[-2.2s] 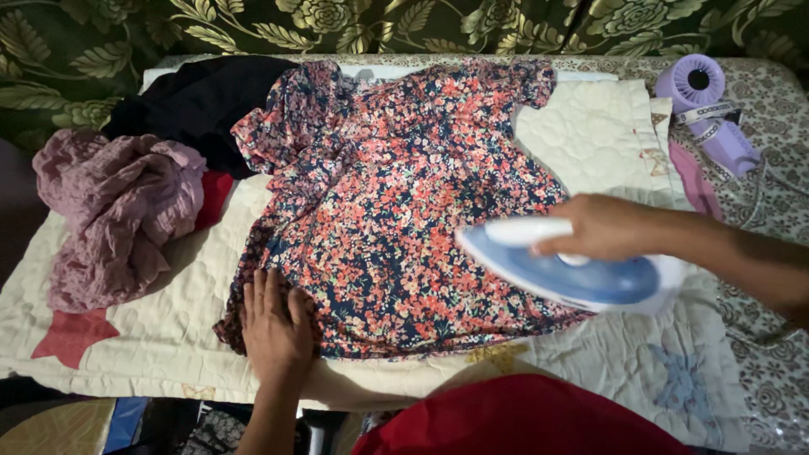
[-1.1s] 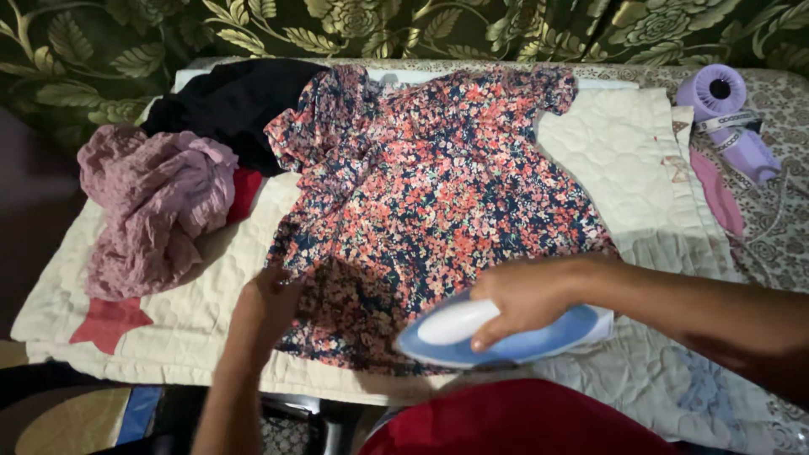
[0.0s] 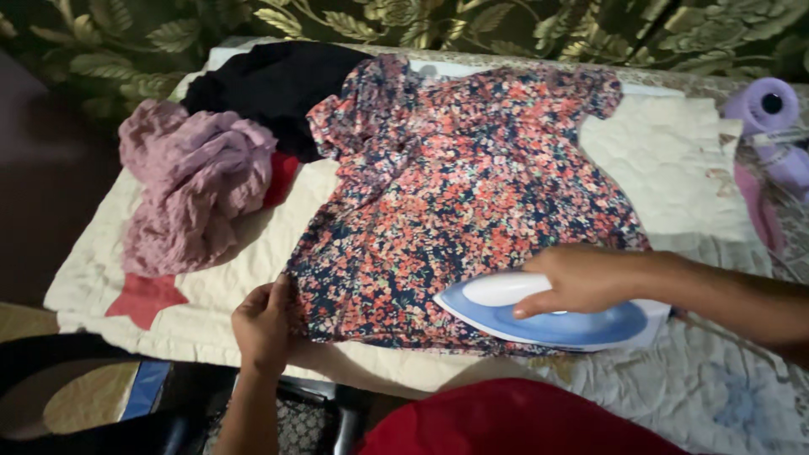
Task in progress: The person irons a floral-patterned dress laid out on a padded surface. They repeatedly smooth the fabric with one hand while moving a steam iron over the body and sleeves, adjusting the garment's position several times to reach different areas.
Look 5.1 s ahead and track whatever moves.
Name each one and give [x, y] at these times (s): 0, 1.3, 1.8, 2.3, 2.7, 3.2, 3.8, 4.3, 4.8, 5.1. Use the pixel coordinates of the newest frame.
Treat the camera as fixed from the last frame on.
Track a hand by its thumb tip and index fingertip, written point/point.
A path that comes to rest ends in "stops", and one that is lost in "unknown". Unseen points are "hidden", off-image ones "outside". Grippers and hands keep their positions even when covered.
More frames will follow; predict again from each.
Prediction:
blue and white steam iron: [554, 313] [599, 254] [549, 234] [491, 225] [433, 224] [371, 256] [500, 256] [593, 253] [568, 254] [580, 225]
navy and pink floral dress: [465, 209] [446, 202] [446, 202] [429, 225] [466, 172] [439, 190] [445, 194] stops
left hand: [280, 280]/[291, 290] [417, 242]/[394, 205] [403, 238]/[380, 205] [328, 181]/[315, 190] [314, 228]/[298, 244] [262, 262]/[267, 272] [388, 211]/[387, 200] [428, 231]/[408, 196] [410, 223]/[403, 197] [405, 220]/[403, 199]
right hand: [521, 318]/[538, 298] [565, 235]/[590, 233] [514, 220]/[529, 221] [464, 202]/[483, 195] [407, 207]/[425, 193] [338, 243]/[358, 230] [486, 240]/[499, 229] [579, 221]/[599, 222] [553, 229]/[571, 218] [567, 193]/[595, 197]

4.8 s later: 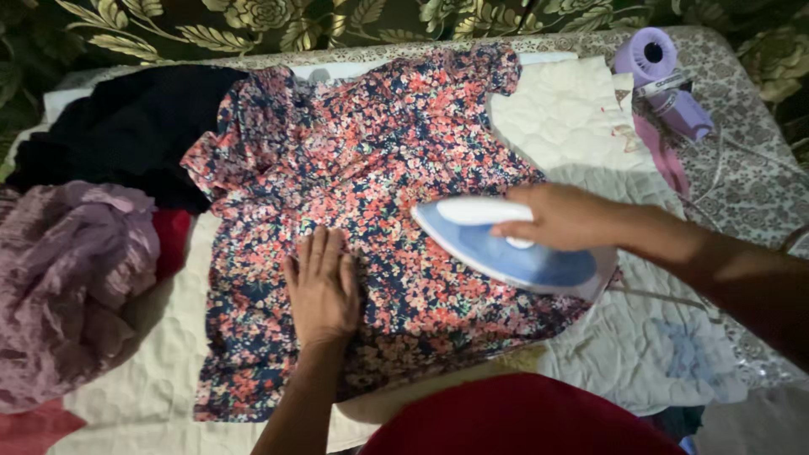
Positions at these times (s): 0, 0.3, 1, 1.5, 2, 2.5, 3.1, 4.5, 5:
blue and white steam iron: [516, 248] [518, 215] [485, 244] [397, 293] [357, 279] [599, 213] [627, 153] stops
navy and pink floral dress: [379, 225] [379, 225] [379, 225] [381, 223] [389, 192] [392, 225] [404, 216] [410, 181] [411, 189]
left hand: [348, 255]/[334, 227] [342, 254]/[334, 230] [352, 261]/[331, 224] [241, 296]/[183, 289] [222, 299]/[198, 289] [374, 264]/[341, 227] [249, 153]/[192, 158] [299, 281]/[248, 282] [288, 326]/[282, 338]
right hand: [498, 229]/[511, 211] [501, 186]/[527, 183] [480, 231]/[497, 213] [402, 280]/[417, 252] [337, 257]/[354, 231] [583, 180]/[602, 182] [517, 98]/[520, 99] [498, 271]/[497, 234] [561, 250]/[546, 243]

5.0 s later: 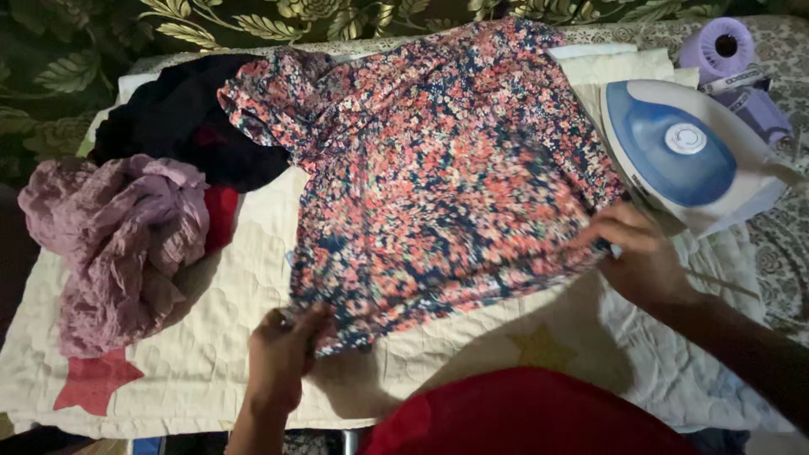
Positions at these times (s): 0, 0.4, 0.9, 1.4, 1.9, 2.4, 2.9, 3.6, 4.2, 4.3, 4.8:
blue and white steam iron: [683, 152] [683, 152] [683, 152] [688, 159] [417, 254] [410, 328] [524, 309] [495, 274] [440, 223] [409, 209] [368, 222]
navy and pink floral dress: [442, 183] [452, 193] [452, 193] [452, 193] [432, 173] [444, 200] [444, 200] [442, 197] [420, 162] [411, 148] [433, 203]
left hand: [318, 308]/[312, 320] [353, 287]/[339, 258] [369, 289]/[325, 256] [439, 307]/[448, 295] [314, 301]/[308, 316] [243, 330]/[256, 337] [350, 251]/[346, 243] [319, 205]/[289, 191] [267, 154]/[265, 151] [269, 157]/[262, 153] [311, 285]/[307, 300]
right hand: [597, 254]/[581, 246] [489, 256]/[483, 226] [530, 217]/[533, 183] [668, 135]/[678, 126] [399, 236]/[408, 210] [396, 332]/[395, 311] [515, 321]/[513, 298] [474, 281]/[490, 257] [422, 204]/[454, 211] [388, 188]/[424, 198] [350, 204]/[365, 203]

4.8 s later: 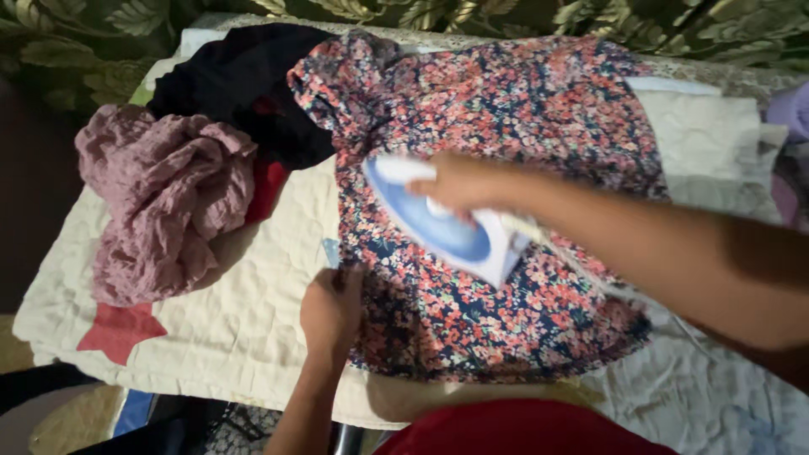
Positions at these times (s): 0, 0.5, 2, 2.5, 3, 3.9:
blue and white steam iron: [442, 217] [410, 224] [535, 209] [518, 263] [516, 313] [586, 260]
navy and pink floral dress: [506, 209] [491, 181] [497, 223] [497, 223] [492, 221] [484, 205]
left hand: [353, 265]/[345, 278] [340, 289]/[338, 301] [425, 286]/[398, 243] [361, 286]/[316, 267] [327, 298]/[326, 300] [418, 280]/[390, 241]
right hand: [410, 192]/[423, 193] [374, 187]/[403, 198] [510, 168]/[529, 181] [491, 233]/[515, 230] [492, 309]/[504, 297] [566, 235]/[593, 238]

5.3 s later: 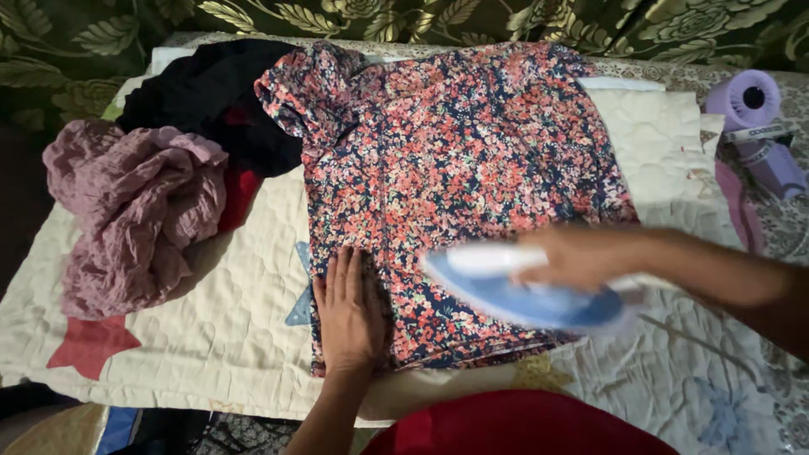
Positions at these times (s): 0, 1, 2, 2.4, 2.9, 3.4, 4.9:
blue and white steam iron: [528, 288] [454, 342] [513, 267] [376, 228] [527, 207] [551, 215] [667, 126]
navy and pink floral dress: [455, 202] [455, 202] [454, 195] [448, 177] [446, 209] [397, 209] [407, 181]
left hand: [369, 282]/[354, 249] [260, 285]/[280, 288] [315, 273]/[311, 283] [305, 281]/[309, 285] [326, 239]/[319, 261] [202, 234]/[202, 242] [248, 154]/[239, 154]
right hand: [523, 287]/[528, 283] [445, 362]/[455, 333] [493, 254]/[510, 246] [334, 209]/[366, 213] [505, 169]/[524, 180] [533, 183]/[550, 199] [524, 75]/[529, 77]

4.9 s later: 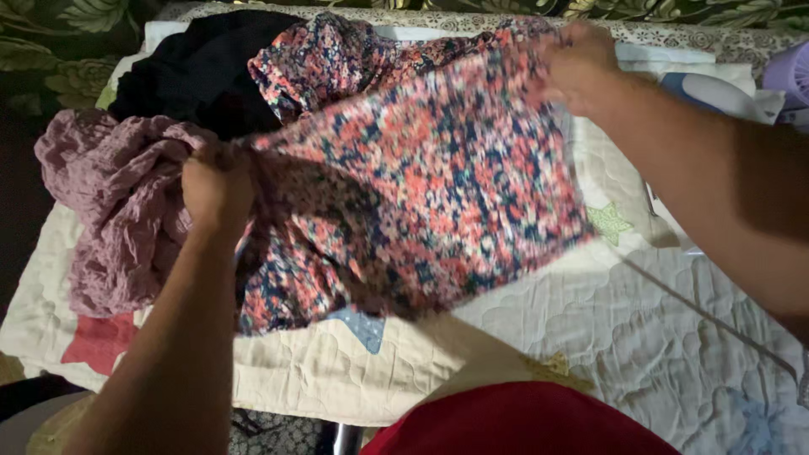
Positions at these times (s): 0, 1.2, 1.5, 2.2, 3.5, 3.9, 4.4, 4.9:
blue and white steam iron: [708, 107] [708, 107] [708, 161] [498, 232] [571, 206] [580, 208] [577, 221] [573, 217]
left hand: [243, 156]/[235, 156] [437, 275]/[432, 255] [445, 291]/[424, 243] [344, 304]/[322, 312] [417, 283]/[386, 240] [414, 281]/[390, 240] [411, 282]/[395, 248] [411, 282]/[396, 249]
right hand: [541, 53]/[546, 55] [609, 150]/[609, 135] [727, 108]/[769, 84] [459, 227]/[478, 205] [541, 172]/[574, 180] [548, 183]/[572, 184] [545, 203]/[566, 192] [542, 198]/[562, 187]

